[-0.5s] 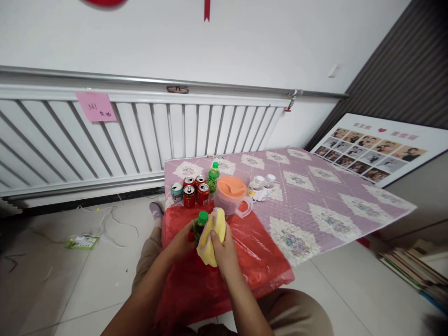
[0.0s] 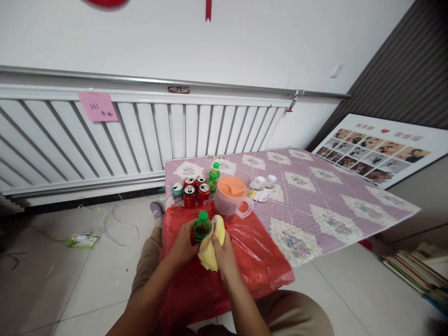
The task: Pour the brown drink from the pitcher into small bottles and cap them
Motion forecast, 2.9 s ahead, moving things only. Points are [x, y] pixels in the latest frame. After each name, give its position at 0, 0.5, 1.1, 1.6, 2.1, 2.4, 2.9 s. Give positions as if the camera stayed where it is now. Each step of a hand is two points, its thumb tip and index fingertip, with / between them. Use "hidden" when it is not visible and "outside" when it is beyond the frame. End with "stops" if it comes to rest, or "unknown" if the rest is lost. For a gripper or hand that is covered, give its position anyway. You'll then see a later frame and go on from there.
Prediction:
green plastic bottle: [201, 229] [201, 228] [202, 230] [194, 221] [225, 233] [229, 231] [209, 227]
yellow cloth: [212, 244] [209, 246] [239, 253] [240, 253] [241, 251] [244, 272] [262, 265]
right hand: [215, 233]/[217, 225] [212, 238]/[216, 226] [239, 258]/[242, 244] [242, 260]/[242, 245] [243, 250]/[244, 229] [251, 250]/[238, 240] [264, 264]/[262, 248]

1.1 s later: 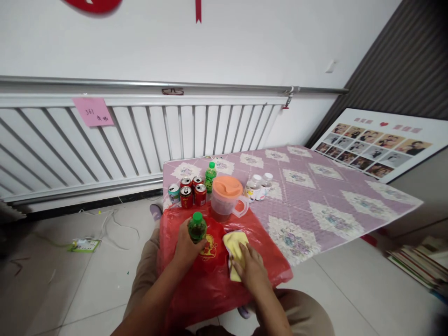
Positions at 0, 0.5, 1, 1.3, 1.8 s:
green plastic bottle: [197, 231] [189, 221] [217, 233] [221, 230] [202, 227]
yellow cloth: [236, 252] [236, 252] [235, 250] [237, 271] [257, 263]
left hand: [203, 239]/[192, 219] [193, 223]/[183, 207] [224, 242]/[215, 215] [223, 235]/[210, 209] [210, 233]/[194, 211]
right hand: [235, 258]/[239, 243] [239, 259]/[239, 244] [236, 249]/[238, 228] [244, 249]/[231, 239] [259, 263]/[257, 246]

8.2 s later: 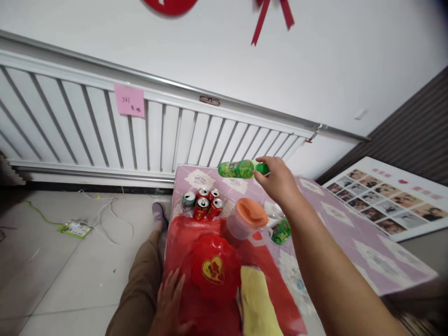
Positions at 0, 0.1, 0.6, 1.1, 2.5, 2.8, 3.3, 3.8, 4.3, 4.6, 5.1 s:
green plastic bottle: [240, 169] [238, 184] [233, 272] [227, 265] stops
green bottle cap: [264, 169] [272, 186] [261, 274] [236, 259] [237, 258] [237, 258] [238, 259] [237, 258] [239, 258] [254, 260] [267, 286]
left hand: [194, 315]/[184, 276] [189, 313]/[182, 275] [193, 297]/[190, 262] [232, 278]/[228, 249] [231, 278]/[228, 250] [231, 279]/[228, 251] [231, 278]/[227, 250] [231, 279]/[227, 250] [231, 279]/[227, 250] [231, 281]/[227, 250] [231, 280]/[225, 245]
right hand: [254, 173]/[255, 161] [260, 189]/[262, 176] [253, 272]/[255, 258] [233, 266]/[234, 247] [237, 262]/[249, 246] [235, 263]/[249, 243] [234, 263]/[247, 243] [233, 263]/[244, 247] [237, 262]/[238, 253] [251, 263]/[252, 252] [265, 288]/[264, 276]

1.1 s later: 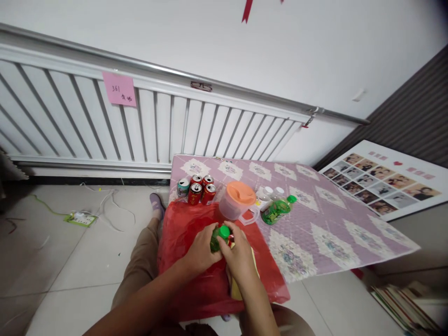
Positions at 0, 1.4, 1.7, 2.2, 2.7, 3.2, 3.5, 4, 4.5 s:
green plastic bottle: [218, 239] [217, 240] [217, 240] [217, 240] [217, 240] [217, 240] [218, 241] [216, 240] [210, 229]
green bottle cap: [224, 231] [225, 231] [225, 231] [225, 231] [225, 231] [227, 230] [240, 232] [251, 253] [246, 264]
left hand: [222, 249]/[219, 225] [221, 249]/[219, 226] [221, 250]/[219, 227] [220, 250]/[218, 226] [221, 250]/[218, 227] [221, 250]/[218, 226] [221, 252]/[218, 226] [221, 251]/[215, 222] [216, 234]/[213, 212]
right hand: [221, 237]/[223, 222] [225, 234]/[236, 221] [222, 235]/[236, 218] [221, 234]/[235, 218] [221, 235]/[232, 222] [224, 234]/[226, 227] [237, 233]/[239, 226] [248, 254]/[250, 246] [245, 265]/[244, 255]

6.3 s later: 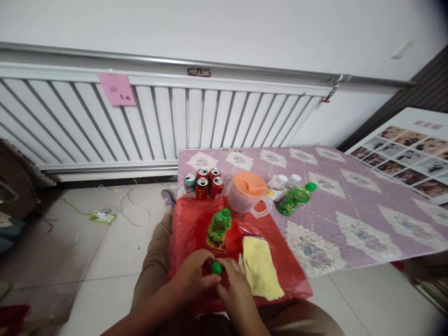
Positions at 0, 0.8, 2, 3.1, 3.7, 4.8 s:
green bottle cap: [216, 268] [206, 270] [199, 271] [192, 213] stops
left hand: [212, 278]/[215, 267] [204, 271]/[207, 261] [193, 279]/[201, 273] [187, 217]/[195, 209] [195, 266]/[197, 266] [198, 282]/[199, 281]
right hand: [222, 280]/[213, 262] [208, 277]/[203, 263] [205, 284]/[193, 265] [207, 292]/[200, 280] [208, 302]/[201, 290] outside/[204, 322]

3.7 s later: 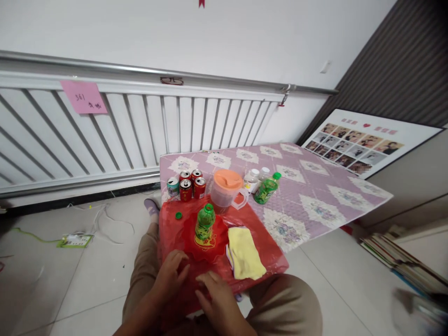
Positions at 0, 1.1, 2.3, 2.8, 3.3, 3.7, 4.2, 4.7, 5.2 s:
yellow cloth: [244, 253] [244, 253] [240, 248] [261, 245] [238, 227] [284, 245] [206, 297] [241, 274] [276, 249]
left hand: [186, 264]/[188, 264] [191, 279]/[192, 279] [191, 282]/[191, 276] [190, 282]/[191, 277] [191, 281]/[191, 276] [191, 282]/[191, 277] [193, 289]/[192, 275] [190, 289]/[189, 278] [190, 287]/[191, 279]
right hand: [202, 293]/[194, 284] [206, 326]/[200, 314] [237, 263]/[235, 243] [265, 253]/[261, 241] [243, 238]/[235, 227] [287, 252]/[281, 242] [222, 308]/[205, 289] [254, 288]/[241, 276] [284, 261]/[277, 248]

